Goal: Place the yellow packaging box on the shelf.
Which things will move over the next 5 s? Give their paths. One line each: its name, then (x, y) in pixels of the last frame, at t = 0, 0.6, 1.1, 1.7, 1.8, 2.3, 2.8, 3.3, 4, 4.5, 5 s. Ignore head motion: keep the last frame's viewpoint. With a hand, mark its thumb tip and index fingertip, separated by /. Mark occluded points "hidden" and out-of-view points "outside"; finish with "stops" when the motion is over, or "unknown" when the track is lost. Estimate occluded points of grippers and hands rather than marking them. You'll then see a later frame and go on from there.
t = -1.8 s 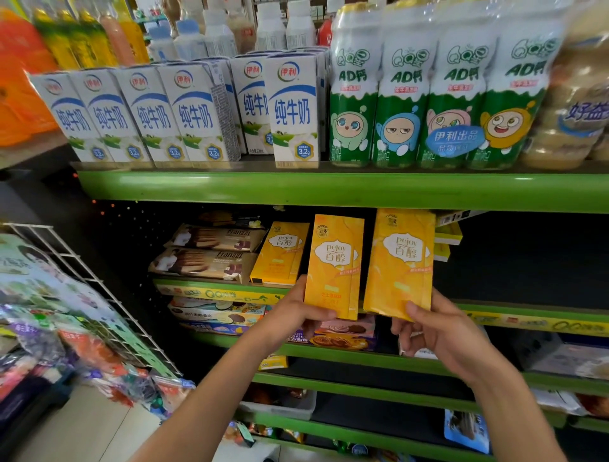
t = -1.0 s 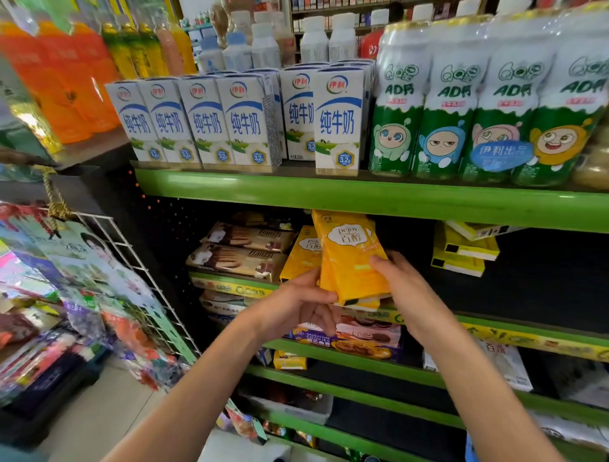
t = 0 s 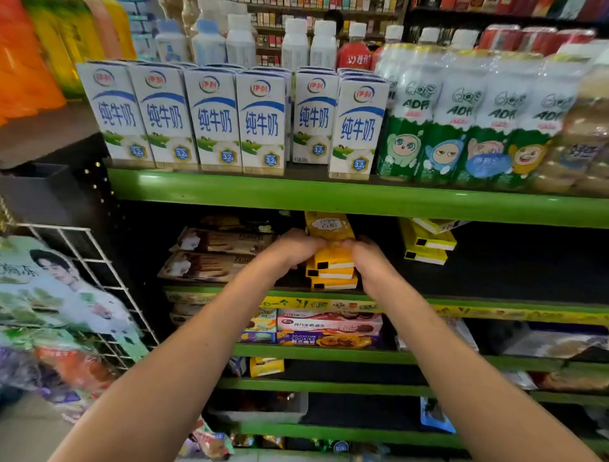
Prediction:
orange-yellow Pejoy box: (331, 238) (347, 241) (339, 241) (320, 239) (320, 239) (307, 240) (305, 240) (304, 240) (302, 239) (304, 239) (307, 236)
orange-yellow Pejoy box: (330, 271) (341, 267) (331, 270) (318, 272) (318, 272) (305, 277) (305, 278) (307, 278) (307, 278) (309, 277) (316, 278)
orange-yellow Pejoy box: (333, 283) hidden hidden (317, 280) (317, 280) (303, 284) (303, 286) (304, 286) (305, 285) (307, 285) (314, 285)
left hand: (328, 239)/(320, 246) (343, 249)/(330, 215) (325, 241)/(326, 218) (308, 234)/(303, 237) (307, 235)/(304, 237) (293, 235)/(294, 238) (304, 244)/(295, 224) (289, 275)/(300, 234) (297, 269)/(291, 233) (297, 272)/(289, 232) (306, 265)/(307, 234)
right hand: (337, 244)/(344, 238) (345, 259)/(349, 225) (346, 238)/(346, 220) (324, 229)/(332, 238) (326, 229)/(333, 237) (315, 230)/(321, 240) (315, 228)/(317, 238) (326, 262)/(319, 247) (316, 261)/(318, 245) (317, 260)/(319, 243) (329, 261)/(324, 245)

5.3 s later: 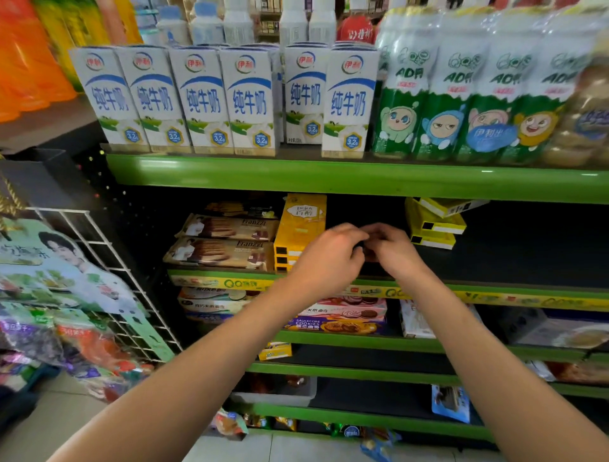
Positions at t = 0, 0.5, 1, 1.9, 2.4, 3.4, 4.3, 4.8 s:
lemon-yellow Pejoy box: (449, 206) (451, 208) (432, 219) (401, 254) (405, 242) (388, 234) (380, 232) (383, 234)
lemon-yellow Pejoy box: (440, 222) (446, 222) (430, 237) (413, 301) (408, 292) (408, 273) (423, 233) (427, 236)
lemon-yellow Pejoy box: (432, 238) (432, 238) (422, 252) (418, 319) (415, 303) (401, 289) (433, 272) (457, 251)
left hand: (357, 247)/(366, 234) (433, 197)/(416, 185) (422, 211)/(421, 210) (389, 250)/(389, 245) (396, 236)/(392, 224) (383, 227)/(392, 230) (383, 225)/(362, 216) (378, 240)/(381, 215)
right hand: (367, 244)/(356, 236) (472, 219)/(472, 218) (444, 213)/(440, 215) (418, 264)/(407, 251) (423, 245)/(425, 230) (415, 250)/(404, 220) (425, 241)/(431, 223) (437, 248)/(449, 212)

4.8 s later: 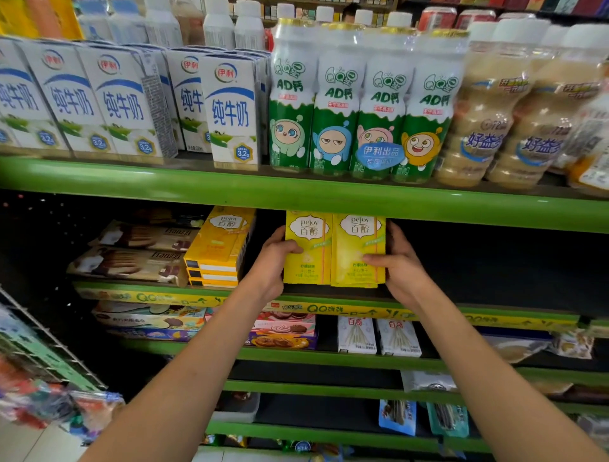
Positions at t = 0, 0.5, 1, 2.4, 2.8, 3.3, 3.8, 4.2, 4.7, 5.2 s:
lemon-yellow Pejoy box: (356, 250) (397, 238) (348, 246) (352, 253) stops
lemon-yellow Pejoy box: (379, 267) (390, 266) (402, 246) stops
left hand: (302, 253)/(307, 227) (306, 254)/(307, 233) (296, 244)/(295, 225) (281, 226)/(298, 229) (281, 226)/(294, 229) (280, 227)/(295, 228) (280, 225)/(289, 226) (281, 225)/(285, 224) stops
right hand: (360, 262)/(379, 226) (405, 230)/(414, 222) (356, 246)/(359, 241) (379, 229)/(350, 235) (378, 228)/(349, 234) (377, 227)/(349, 234) (376, 233)/(351, 237) stops

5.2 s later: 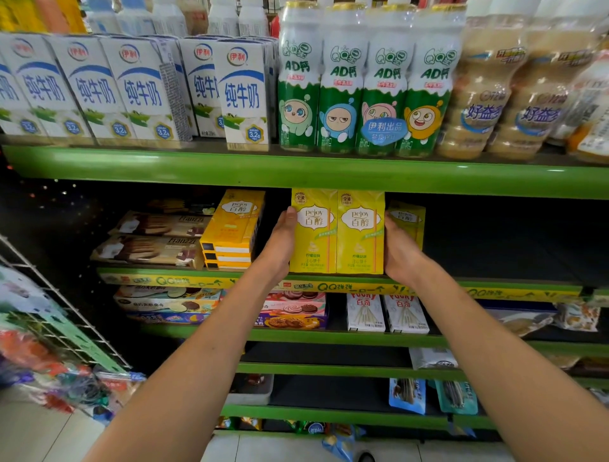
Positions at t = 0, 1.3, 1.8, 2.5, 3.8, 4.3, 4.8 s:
lemon-yellow Pejoy box: (314, 231) (314, 230) (314, 230) (323, 222) (309, 226) (283, 228) (273, 232)
lemon-yellow Pejoy box: (361, 231) (360, 232) (360, 232) (337, 257) (311, 267) (284, 263) (273, 267)
left hand: (290, 207)/(291, 208) (290, 207)/(294, 209) (306, 217)/(302, 212) (313, 200)/(301, 201) (283, 226)/(294, 219) (220, 221)/(227, 212) (221, 223)/(226, 215)
right hand: (379, 212)/(356, 220) (379, 211)/(356, 220) (378, 209)/(355, 218) (325, 211)/(326, 215) (317, 229)/(320, 224) (296, 224)/(299, 232) (286, 228)/(288, 233)

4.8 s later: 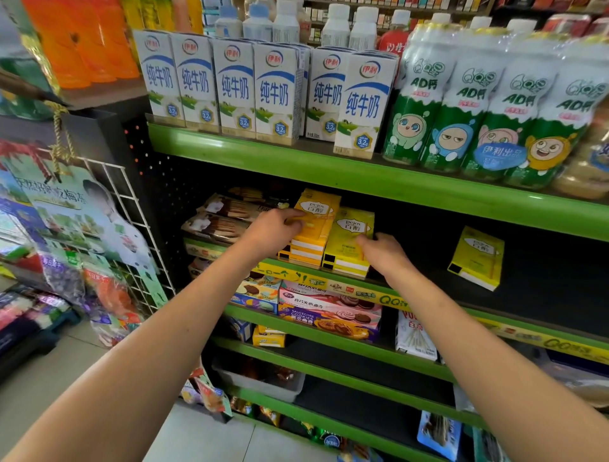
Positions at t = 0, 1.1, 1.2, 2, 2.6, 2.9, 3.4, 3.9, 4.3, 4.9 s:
lemon-yellow Pejoy box: (478, 256) (478, 256) (478, 256) (445, 258) (418, 290) (409, 288) (406, 285) (407, 284) (407, 284) (402, 267)
left hand: (299, 219)/(303, 212) (335, 218)/(341, 212) (373, 234)/(379, 228) (435, 258)/(429, 246) (416, 323)/(406, 279) (400, 329)/(389, 277) (395, 332)/(388, 273) (394, 335)/(388, 271) (395, 335)/(388, 271) (392, 320)/(384, 258)
right hand: (357, 235)/(358, 240) (399, 251)/(411, 237) (418, 262)/(435, 242) (467, 264)/(456, 261) (442, 308)/(447, 281) (433, 318)/(439, 288) (430, 318)/(433, 288) (430, 318)/(432, 289) (429, 317)/(432, 288) (427, 300)/(428, 266)

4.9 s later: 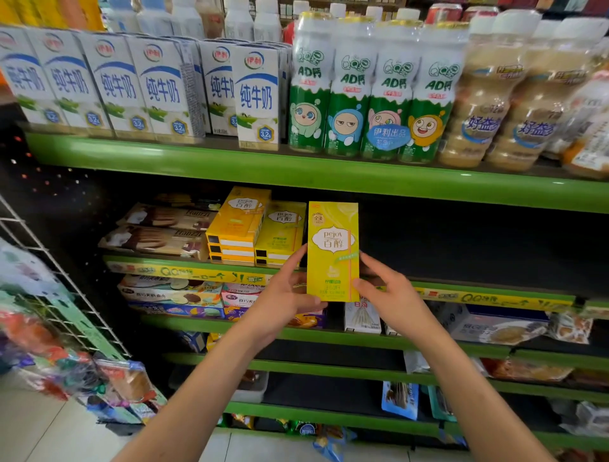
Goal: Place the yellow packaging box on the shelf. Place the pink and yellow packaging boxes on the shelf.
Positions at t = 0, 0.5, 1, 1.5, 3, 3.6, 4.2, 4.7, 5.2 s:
lemon-yellow Pejoy box: (333, 251) (314, 243) (302, 229) (287, 219) hidden hidden hidden hidden hidden
left hand: (324, 304)/(311, 246) (304, 297)/(289, 238) (266, 254)/(269, 233) (234, 239)/(239, 221) outside outside outside outside outside
right hand: (353, 279)/(352, 247) (333, 270)/(335, 245) (322, 250)/(314, 247) (300, 220)/(306, 218) outside outside outside outside outside

